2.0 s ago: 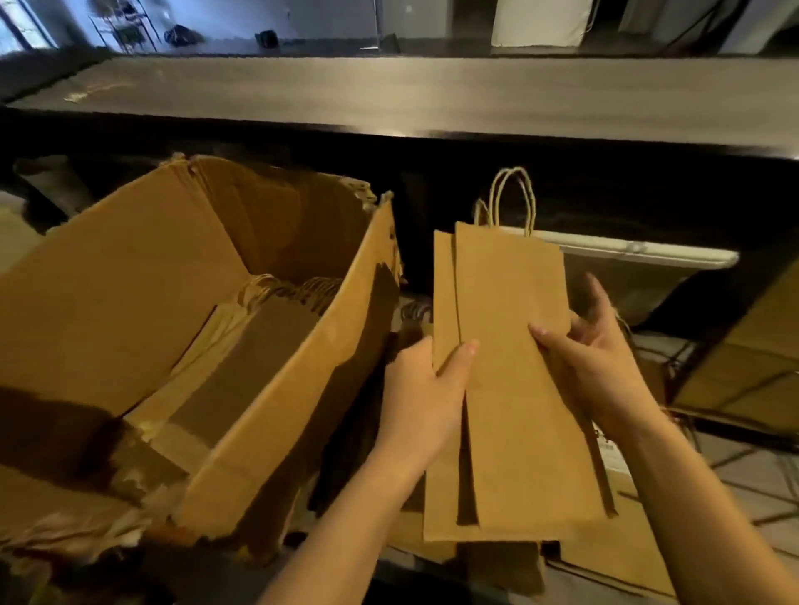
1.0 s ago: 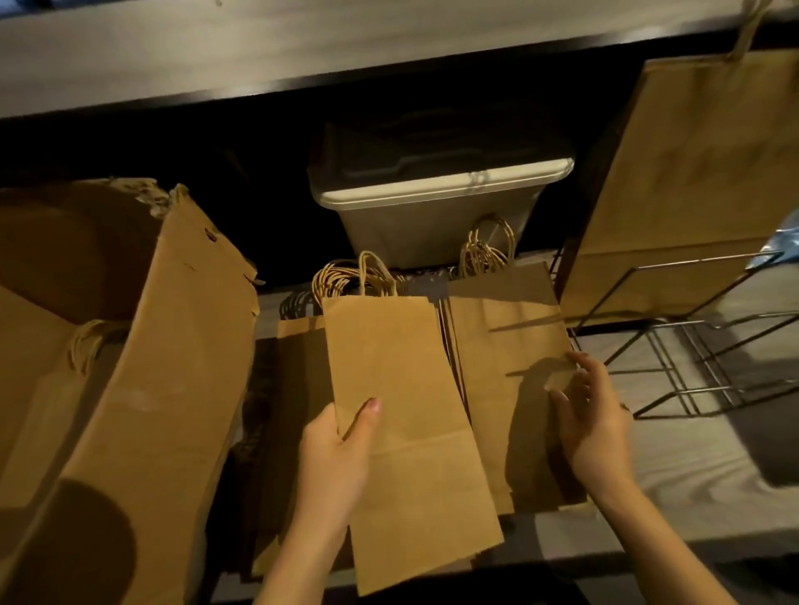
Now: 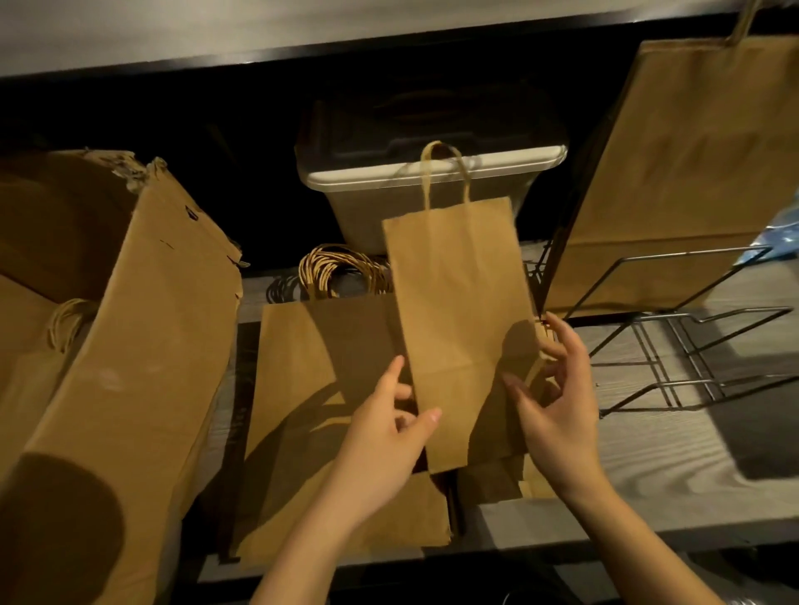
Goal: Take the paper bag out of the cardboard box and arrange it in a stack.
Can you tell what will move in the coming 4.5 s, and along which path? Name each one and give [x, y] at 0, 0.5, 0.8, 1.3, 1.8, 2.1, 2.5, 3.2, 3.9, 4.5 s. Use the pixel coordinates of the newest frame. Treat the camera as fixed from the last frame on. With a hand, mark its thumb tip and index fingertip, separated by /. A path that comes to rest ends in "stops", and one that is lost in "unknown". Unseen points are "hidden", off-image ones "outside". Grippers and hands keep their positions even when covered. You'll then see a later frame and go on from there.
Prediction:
narrow brown paper bag: [464, 331] [494, 376] [495, 376] [487, 369] stops
left hand: [437, 400]/[396, 342] [494, 439]/[462, 389] [498, 460]/[473, 412] [425, 406]/[432, 381] outside/[19, 276] outside outside outside outside outside
right hand: [497, 377]/[542, 311] [507, 407]/[544, 349] [491, 435]/[527, 363] [426, 387]/[426, 338] [22, 325]/[38, 278] outside outside [73, 441]/[10, 432] outside outside

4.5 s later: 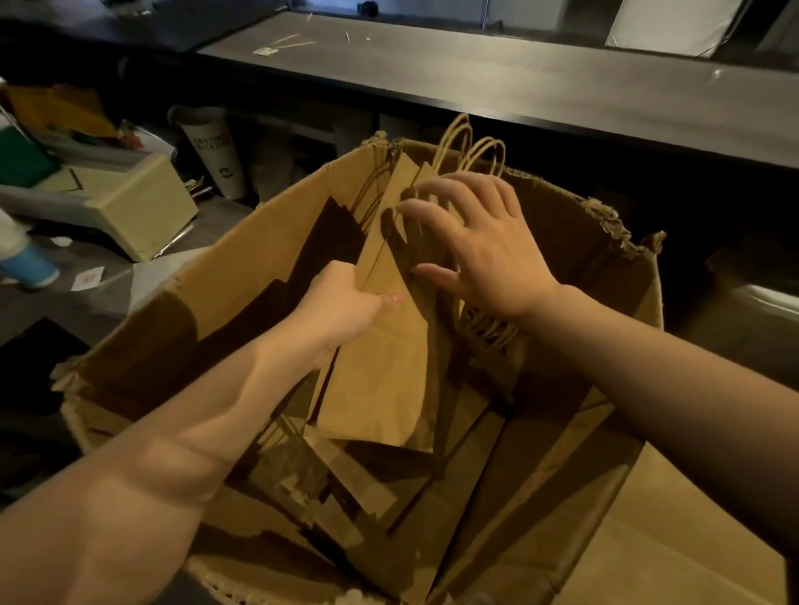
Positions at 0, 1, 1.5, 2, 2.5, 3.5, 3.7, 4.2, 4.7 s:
bunch of narrow brown paper bags: [387, 318] [333, 257] [330, 266] [338, 270] [345, 286] outside outside outside [787, 533]
bunch of narrow brown paper bags: hidden [398, 415] [398, 415] [387, 388] [391, 374] outside outside outside outside
left hand: [409, 288]/[388, 272] [329, 240]/[292, 221] [331, 257]/[294, 246] [335, 253]/[303, 249] [359, 262]/[343, 270] outside outside outside outside
right hand: [414, 261]/[405, 195] [452, 397]/[404, 318] [462, 378]/[403, 329] [447, 366]/[419, 339] [448, 279]/[434, 268] outside outside outside outside

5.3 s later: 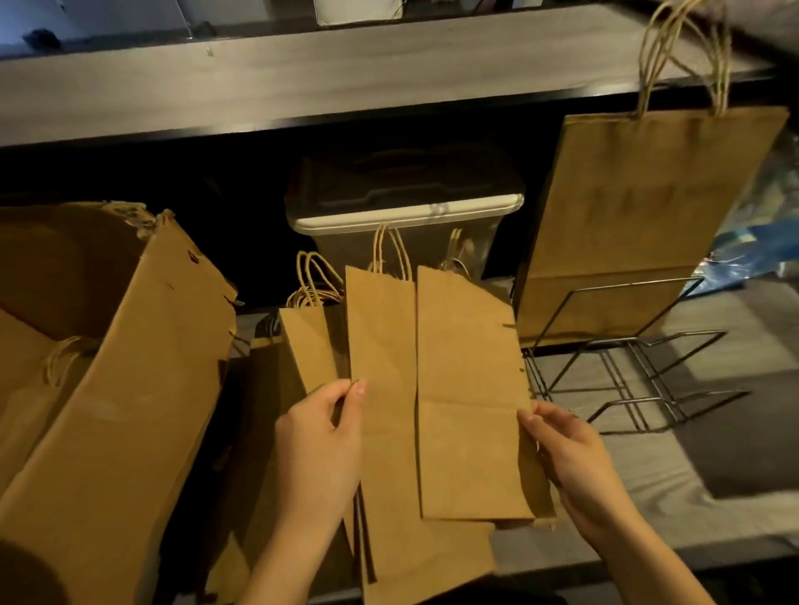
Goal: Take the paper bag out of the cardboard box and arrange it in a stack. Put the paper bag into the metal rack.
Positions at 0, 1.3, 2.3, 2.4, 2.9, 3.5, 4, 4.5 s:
bunch of narrow brown paper bags: [327, 380] [329, 400] [443, 482] [442, 484] [479, 391] [492, 416] stops
bunch of narrow brown paper bags: [437, 405] [447, 424] hidden hidden hidden hidden hidden hidden
wide brown paper bag: [262, 462] [262, 462] [262, 462] [262, 462] [262, 462] [262, 462] [331, 458] [360, 395]
left hand: [365, 379]/[373, 368] [382, 401]/[381, 371] [414, 416]/[357, 362] [412, 418]/[366, 364] [456, 363]/[412, 322] [304, 437]/[269, 416] [260, 497]/[195, 502] [313, 457]/[285, 461]
right hand: [520, 409]/[511, 409] [520, 431]/[532, 383] [481, 510]/[500, 440] [473, 517]/[496, 439] [516, 411]/[527, 342] [392, 488]/[383, 429] [378, 545]/[379, 455] [464, 375]/[457, 323]

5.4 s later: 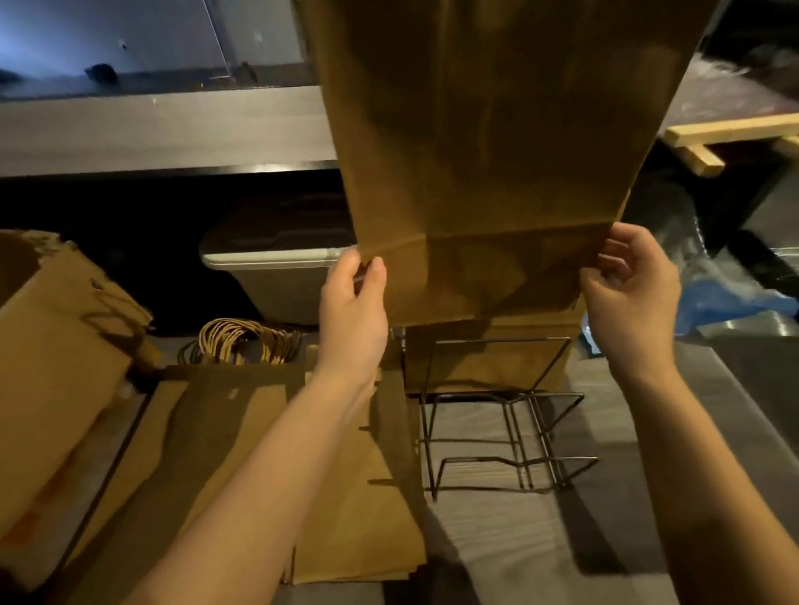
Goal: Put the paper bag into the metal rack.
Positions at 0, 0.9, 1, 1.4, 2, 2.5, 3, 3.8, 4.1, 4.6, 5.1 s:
wide brown paper bag: [493, 137] [509, 281] [497, 289] [497, 289] [497, 289] [497, 289] [497, 289] hidden hidden hidden hidden
wide brown paper bag: [181, 480] [181, 480] [181, 480] [181, 480] [241, 470] [253, 472] [310, 357] [495, 200] [497, 280] [503, 279] [535, 287]
left hand: [373, 255]/[394, 240] [407, 352]/[409, 336] [393, 363]/[398, 345] [238, 424]/[247, 410] [139, 500]/[106, 486] [149, 515]/[132, 509] [220, 436]/[214, 418] [417, 267]/[422, 254] [431, 325]/[411, 311] [431, 323]/[386, 305] [463, 330]/[427, 312]
right hand: [583, 265]/[584, 224] [543, 343]/[546, 311] [525, 347]/[524, 315] [293, 418]/[286, 374] [173, 522]/[231, 438] [229, 500]/[252, 425] [373, 425]/[353, 349] [552, 287]/[593, 234] [537, 329]/[576, 271] [554, 336]/[588, 268] [570, 339]/[640, 262]

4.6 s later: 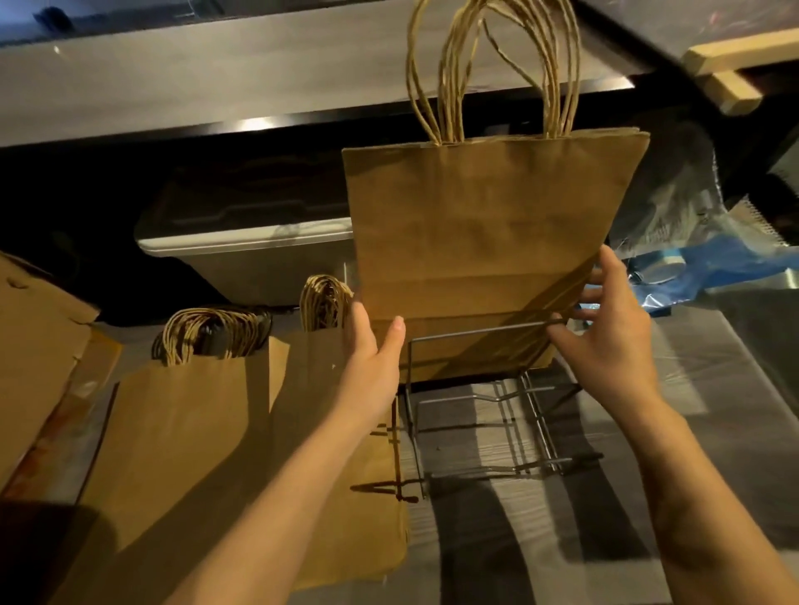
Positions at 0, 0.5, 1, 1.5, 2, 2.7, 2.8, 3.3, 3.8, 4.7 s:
wide brown paper bag: [484, 250] [521, 258] [519, 262] [434, 339] stops
wide brown paper bag: [175, 474] [175, 474] [175, 474] [175, 474] [175, 474] [240, 446] [235, 448] [183, 455] [194, 395] [491, 110]
left hand: [398, 310]/[350, 289] [436, 316]/[397, 294] [425, 312]/[388, 272] [234, 404]/[251, 375] [52, 504]/[62, 470] [84, 508]/[54, 497] [70, 507]/[45, 502] outside outside [374, 233]/[330, 185]
right hand: [541, 317]/[581, 237] [559, 320]/[643, 227] [557, 335]/[630, 237] [306, 466]/[248, 406] [117, 555]/[127, 478] [167, 575]/[172, 500] [171, 579]/[172, 503] [156, 586]/[141, 531] [259, 463]/[249, 429] [591, 247]/[644, 184]

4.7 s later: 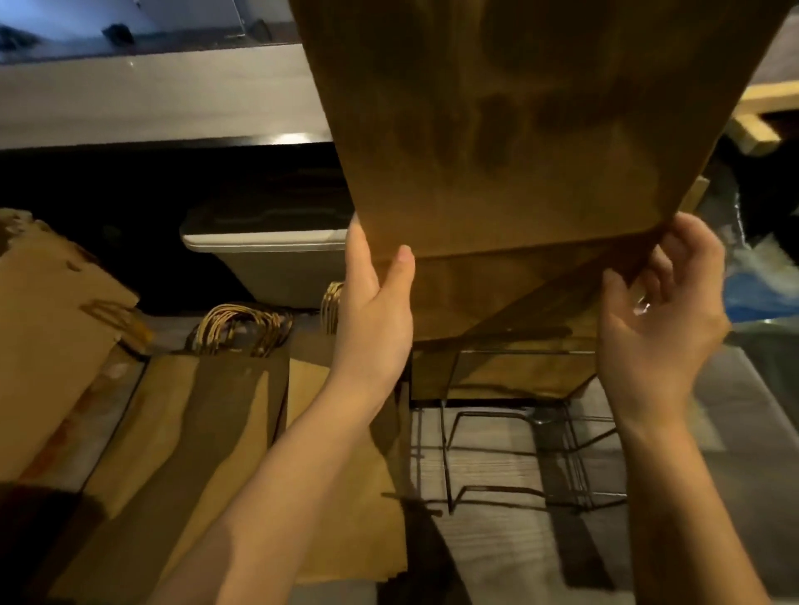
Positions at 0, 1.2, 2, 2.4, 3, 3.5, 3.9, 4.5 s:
wide brown paper bag: [518, 137] [450, 354] stops
wide brown paper bag: [175, 468] [175, 468] [175, 468] [149, 473] [107, 483] [45, 392] [348, 195] [537, 230]
left hand: [402, 241]/[365, 196] [351, 385]/[359, 354] [99, 467]/[84, 452] [81, 469]/[76, 441] [27, 490]/outside outside [211, 279]/[220, 252] [410, 257]/[399, 200]
right hand: [607, 269]/[661, 213] [460, 374]/[470, 314] [169, 555]/[176, 474] [172, 556]/[177, 485] [172, 495]/[224, 431] [255, 387]/[251, 342] [490, 269]/[524, 209] [620, 292]/[672, 241]

